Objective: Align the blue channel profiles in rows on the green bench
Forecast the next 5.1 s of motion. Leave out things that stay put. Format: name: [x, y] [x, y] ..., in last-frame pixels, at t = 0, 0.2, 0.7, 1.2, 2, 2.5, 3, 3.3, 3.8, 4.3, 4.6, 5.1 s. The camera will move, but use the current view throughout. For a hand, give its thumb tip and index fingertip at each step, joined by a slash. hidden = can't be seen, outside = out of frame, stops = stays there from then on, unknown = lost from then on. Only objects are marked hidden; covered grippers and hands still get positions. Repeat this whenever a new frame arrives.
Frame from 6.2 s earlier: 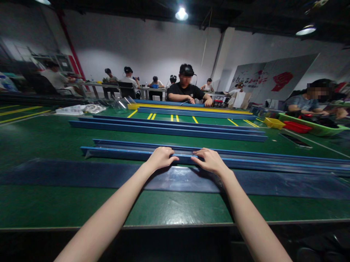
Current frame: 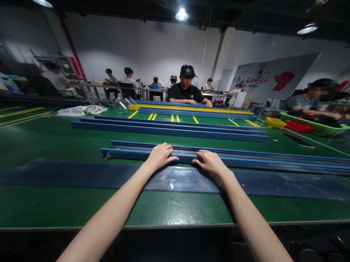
left hand: [178, 159]/[173, 155] [178, 159]/[173, 155] [178, 159]/[173, 155] [178, 158]/[169, 155] [178, 158]/[168, 155] [178, 158]/[168, 155] [182, 161]/[173, 157] [180, 160]/[173, 156] [181, 158]/[172, 155] [172, 161]/[167, 156] [164, 159]/[161, 154] [162, 158]/[160, 155]
right hand: [193, 160]/[196, 160] [194, 160]/[196, 160] [193, 160]/[196, 160] [193, 160]/[196, 160] [194, 160]/[196, 160] [194, 160]/[197, 160] [200, 159]/[205, 161] [202, 160]/[206, 161] [200, 160]/[204, 160] [199, 159]/[203, 160] [195, 159]/[199, 160] [171, 157]/[174, 158]

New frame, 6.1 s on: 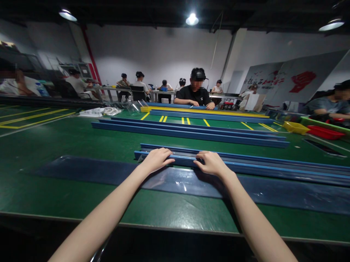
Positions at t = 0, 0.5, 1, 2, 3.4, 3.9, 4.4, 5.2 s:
blue channel profile: [242, 165] [241, 165] [240, 165] [230, 163] [233, 164] [232, 163] [231, 162] [223, 161]
left hand: [174, 161]/[172, 156] [172, 158]/[167, 155] [170, 153]/[163, 155] [165, 148]/[157, 153] [172, 159]/[166, 157] [165, 155]/[160, 156] [160, 154]/[158, 151] [168, 155]/[167, 156]
right hand: [194, 161]/[196, 162] [190, 163]/[193, 162] [190, 163]/[193, 162] [191, 162]/[193, 163] [194, 160]/[197, 162] [201, 160]/[203, 160] [207, 158]/[205, 160] [200, 159]/[199, 157]

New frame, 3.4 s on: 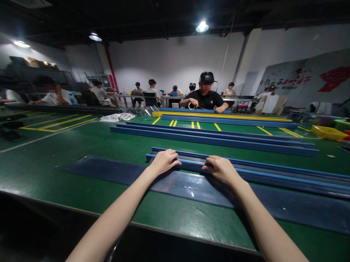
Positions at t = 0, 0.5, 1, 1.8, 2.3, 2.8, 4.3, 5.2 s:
blue channel profile: [247, 172] [247, 171] [247, 170] [238, 169] [231, 167] [222, 167] [213, 149] [207, 143]
left hand: [181, 163]/[176, 161] [175, 159]/[170, 160] [170, 157]/[168, 155] [178, 159]/[177, 160] [169, 159]/[169, 157] [186, 161]/[184, 161] [170, 145]/[168, 145] [169, 141]/[169, 141]
right hand: [204, 166]/[207, 168] [211, 166]/[214, 166] [218, 164]/[216, 166] [210, 165]/[209, 163] [209, 162]/[208, 165] [202, 164]/[201, 163] [220, 152]/[218, 152] [215, 147]/[215, 148]

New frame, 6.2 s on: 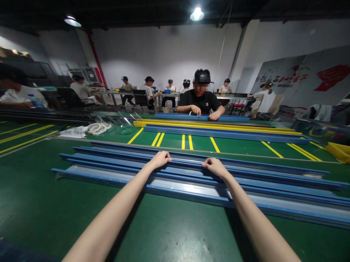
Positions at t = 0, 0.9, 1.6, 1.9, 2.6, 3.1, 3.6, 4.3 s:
blue channel profile: [190, 169] [193, 167] [190, 215] [189, 216] [174, 215] [152, 211] [125, 213] [107, 210]
left hand: [170, 159]/[170, 161] [156, 166]/[158, 167] [137, 216]/[139, 220] [135, 219]/[137, 221] [121, 219]/[121, 221] [99, 213]/[99, 211] [147, 235]/[156, 225] [165, 232]/[161, 233]
right hand: [203, 164]/[204, 167] [216, 172]/[219, 174] [204, 229]/[207, 233] [198, 230]/[202, 234] [192, 241]/[189, 224] [258, 252]/[253, 243] [233, 247]/[231, 251] [186, 252]/[185, 236]

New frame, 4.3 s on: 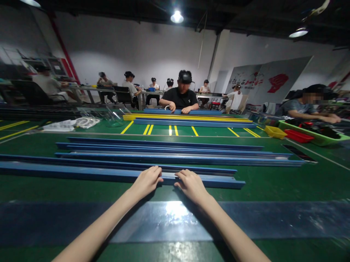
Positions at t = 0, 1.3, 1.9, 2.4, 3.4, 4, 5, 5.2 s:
blue channel profile: [118, 172] [110, 170] stops
clear plastic film sleeve: [178, 221] [194, 219] [198, 218] [199, 185] [193, 172] [189, 174] stops
left hand: [162, 177]/[160, 178] [178, 216]/[177, 200] [179, 204]/[173, 199] [176, 170]/[174, 169] [165, 165]/[157, 158] [142, 166]/[137, 163] [132, 171]/[132, 165] [142, 178]/[139, 163]
right hand: [176, 183]/[175, 178] [220, 213]/[220, 203] [219, 202]/[221, 199] [223, 176]/[219, 175] [216, 166]/[214, 167] [218, 165]/[215, 166] [215, 167]/[212, 167] [211, 166]/[209, 166]

